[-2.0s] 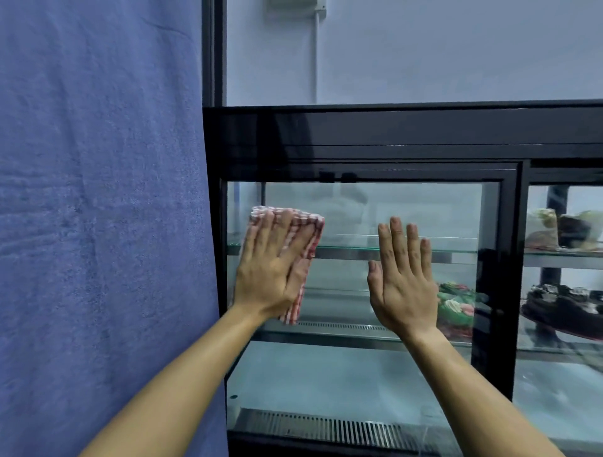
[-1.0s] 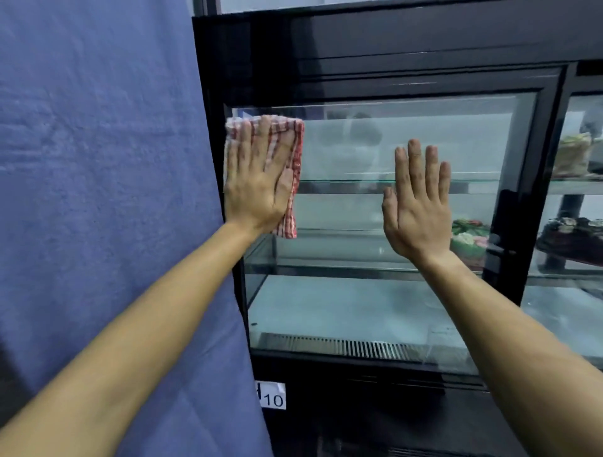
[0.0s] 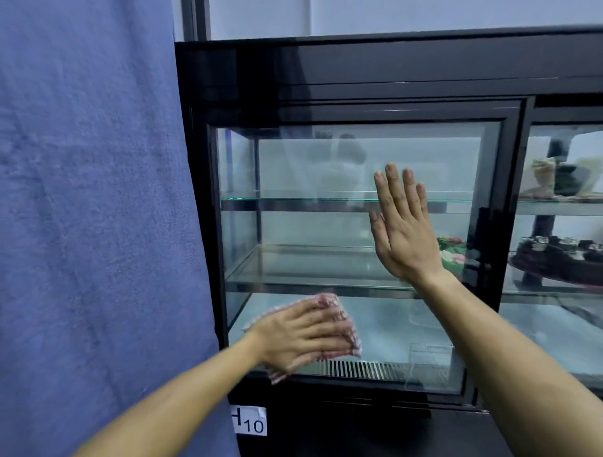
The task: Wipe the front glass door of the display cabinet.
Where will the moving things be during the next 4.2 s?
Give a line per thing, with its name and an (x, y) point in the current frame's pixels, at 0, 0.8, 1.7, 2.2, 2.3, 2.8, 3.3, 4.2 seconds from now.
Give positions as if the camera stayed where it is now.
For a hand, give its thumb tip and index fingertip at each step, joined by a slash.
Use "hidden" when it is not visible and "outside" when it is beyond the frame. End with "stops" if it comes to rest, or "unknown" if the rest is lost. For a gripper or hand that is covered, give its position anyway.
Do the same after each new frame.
red and white checkered cloth: (306, 336) (345, 116) (241, 142) (220, 146) (211, 146) (393, 139) (381, 224) (431, 193)
left hand: (318, 346)/(349, 329) (366, 112)/(378, 72) (255, 139)/(261, 100) (238, 140)/(229, 102) (225, 137)/(211, 101) (417, 140)/(430, 98) (405, 238)/(437, 210) (454, 211)/(488, 177)
right hand: (379, 211)/(386, 172) (402, 213)/(422, 177) (428, 226)/(460, 193) (427, 231)/(459, 195) (426, 229)/(458, 195) (431, 231)/(461, 193) (451, 251)/(469, 216) (447, 290)/(498, 269)

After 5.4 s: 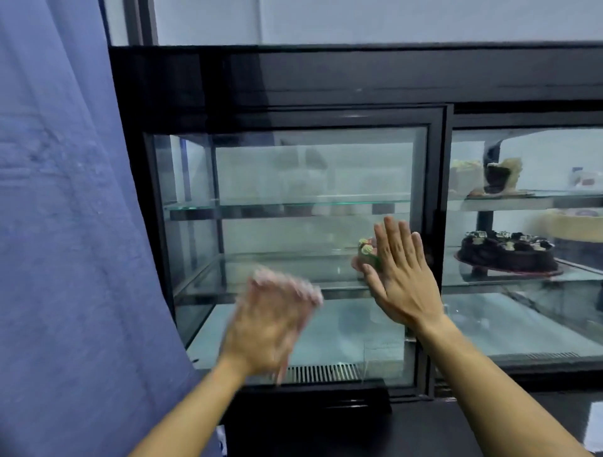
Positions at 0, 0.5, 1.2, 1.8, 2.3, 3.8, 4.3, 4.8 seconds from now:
red and white checkered cloth: (276, 316) (312, 194) (346, 167) (379, 272) (382, 321) (389, 285) (377, 235) (365, 365)
left hand: (295, 326)/(304, 291) (334, 196)/(340, 157) (369, 169)/(375, 131) (406, 287)/(434, 261) (404, 324)/(414, 290) (416, 286)/(420, 252) (404, 235)/(404, 201) (380, 381)/(412, 369)
right hand: (369, 264)/(382, 225) (414, 260)/(423, 221) (450, 252)/(460, 225) (450, 255)/(453, 227) (451, 249)/(451, 220) (448, 252)/(453, 222) stops

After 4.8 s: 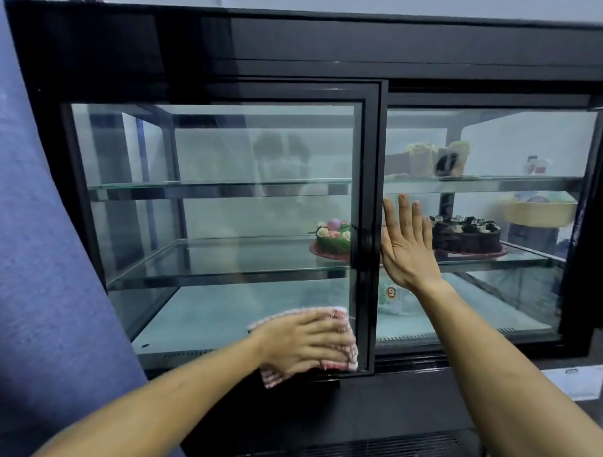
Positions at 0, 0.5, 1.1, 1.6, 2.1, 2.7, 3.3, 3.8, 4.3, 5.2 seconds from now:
red and white checkered cloth: (306, 344) (350, 100) (295, 146) (201, 280) (132, 339) (124, 367) (142, 379) (169, 394) (214, 395) (310, 385)
left hand: (321, 358)/(351, 346) (381, 100)/(393, 56) (315, 150)/(322, 111) (224, 282)/(224, 248) (164, 337)/(156, 302) (129, 356)/(109, 340) (115, 363)/(106, 360) (168, 418)/(191, 392) (219, 409)/(244, 389) (315, 407)/(340, 385)
right hand: (386, 232)/(391, 202) (387, 233)/(392, 202) (389, 229)/(392, 201) (312, 224)/(338, 190) (307, 219)/(339, 191) (312, 221)/(341, 191) (312, 221)/(341, 192) (313, 224)/(343, 193) (312, 223)/(341, 193) (355, 233)/(367, 198)

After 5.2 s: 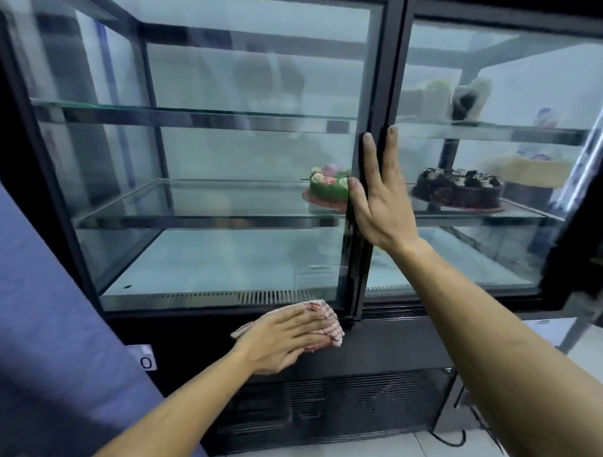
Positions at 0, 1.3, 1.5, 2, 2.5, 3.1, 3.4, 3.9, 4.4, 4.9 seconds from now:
red and white checkered cloth: (297, 328) (315, 111) (287, 82) (186, 15) outside outside outside outside (376, 25) (387, 63)
left hand: (302, 347)/(327, 329) (339, 107)/(332, 51) (303, 83)/(308, 16) (205, 18)/outside outside outside outside outside (405, 31)/outside (417, 64)/outside
right hand: (357, 176)/(374, 135) (396, 179)/(413, 144) (396, 179)/(412, 143) (398, 173)/(412, 138) (306, 119)/(326, 66) (308, 118)/(328, 64) (307, 118)/(327, 64) (407, 120)/(437, 81) (429, 142)/(451, 100) (434, 147)/(456, 102)

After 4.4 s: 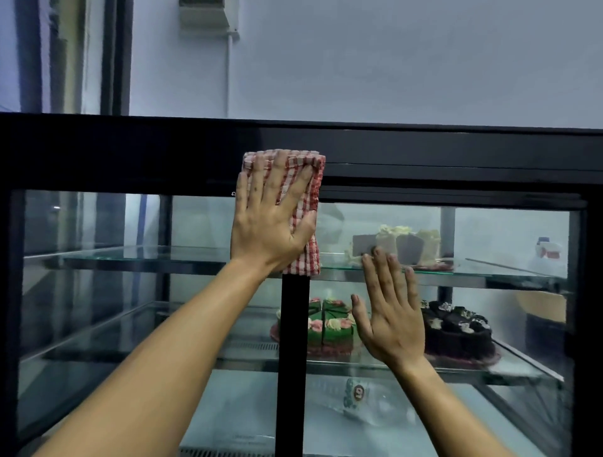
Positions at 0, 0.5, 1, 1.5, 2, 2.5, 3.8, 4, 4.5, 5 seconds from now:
red and white checkered cloth: (283, 210) (294, 235) (295, 231) (291, 237) (289, 242) (290, 242) (287, 216) (304, 217) (345, 191) (566, 34)
left hand: (309, 213)/(301, 166) (325, 235)/(316, 190) (336, 232)/(300, 181) (316, 238)/(295, 187) (312, 239)/(292, 196) (312, 238)/(301, 198) (304, 208)/(295, 154) (287, 195)/(270, 164) (319, 126)/(324, 140) (510, 29)/(510, 56)
right hand: (359, 296)/(373, 258) (367, 300)/(377, 260) (369, 302)/(380, 261) (368, 302)/(379, 262) (368, 302)/(378, 262) (369, 302)/(379, 261) (301, 191)/(307, 190) (324, 179)/(323, 182) (387, 118)/(373, 132) outside

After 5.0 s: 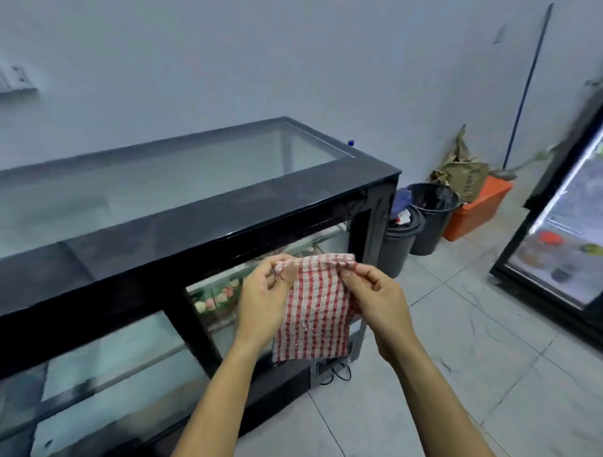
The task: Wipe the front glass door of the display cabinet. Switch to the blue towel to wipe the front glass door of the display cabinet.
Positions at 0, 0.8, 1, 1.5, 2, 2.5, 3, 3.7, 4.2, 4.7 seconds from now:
red and white checkered cloth: (314, 307) (468, 205) (463, 182) (415, 177) (381, 178) (360, 173) (357, 187) (360, 192) stops
light blue towel: hidden (375, 187) (375, 187) (375, 187) (375, 187) (375, 187) (375, 187) (376, 185) (375, 163) (399, 194)
left hand: (295, 262)/(297, 259) (440, 191)/(441, 191) (433, 178)/(434, 175) (397, 175)/(396, 175) (365, 176)/(367, 174) (347, 168)/(344, 170) (362, 184)/(360, 192) (372, 183)/(371, 188) (358, 157)/(360, 158) (393, 187)/(382, 190)
right hand: (345, 269)/(338, 267) (477, 196)/(470, 195) (469, 181)/(465, 178) (427, 183)/(423, 180) (391, 181)/(389, 179) (370, 178)/(367, 175) (380, 172)/(383, 173) (377, 167)/(382, 169) (376, 143)/(379, 145) (399, 171)/(400, 177)

